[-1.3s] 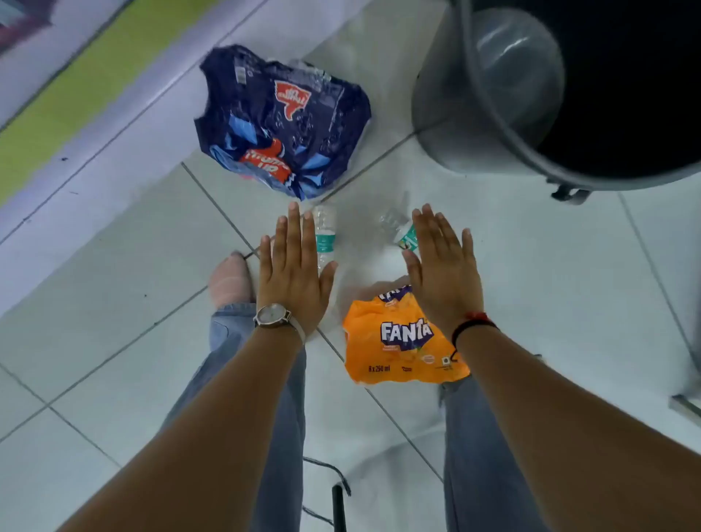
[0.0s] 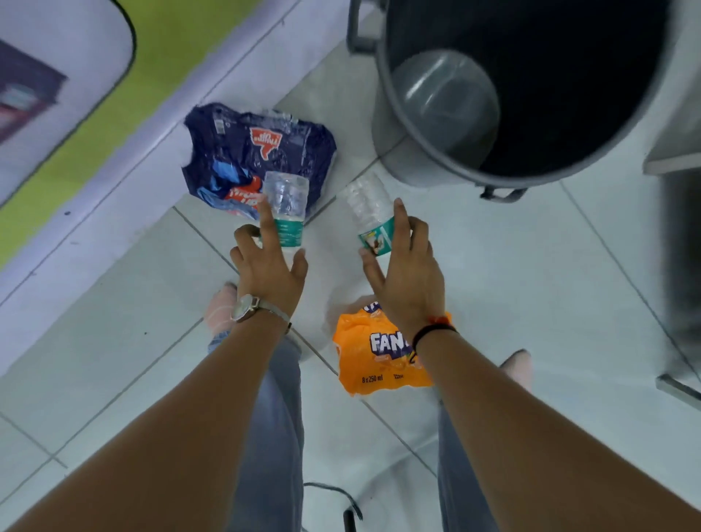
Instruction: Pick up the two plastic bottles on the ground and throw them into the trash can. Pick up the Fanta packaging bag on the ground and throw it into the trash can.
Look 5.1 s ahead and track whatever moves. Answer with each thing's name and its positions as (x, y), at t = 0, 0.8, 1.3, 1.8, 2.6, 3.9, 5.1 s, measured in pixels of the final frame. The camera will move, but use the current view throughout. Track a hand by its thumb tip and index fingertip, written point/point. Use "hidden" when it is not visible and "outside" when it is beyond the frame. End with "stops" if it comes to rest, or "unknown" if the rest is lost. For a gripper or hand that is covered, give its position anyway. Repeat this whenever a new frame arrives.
clear plastic bottle with green label: (287, 217) outside (476, 110) (476, 110) (476, 110) hidden hidden
clear plastic bottle with green label: (373, 219) (493, 113) (431, 103) (431, 103) (431, 103) hidden hidden
orange Fanta packaging bag: (383, 351) (383, 351) (383, 351) (395, 339) (370, 291) (262, 154) (475, 67)
dark blue Thums Up packaging bag: (259, 160) (259, 160) (259, 160) (259, 160) (259, 160) (201, 113) (464, 133)
left hand: (299, 243)/(257, 189) (525, 14)/outside (365, 120)/(317, 64) (388, 368)/(382, 315) (325, 314)/(335, 300) (234, 194)/(240, 160) (429, 112)/(466, 42)
right hand: (364, 240)/(399, 196) (560, 71)/(622, 18) (563, 197)/(582, 176) (422, 413)/(421, 353) (391, 343)/(379, 318) (288, 180)/(283, 173) (498, 134)/(497, 111)

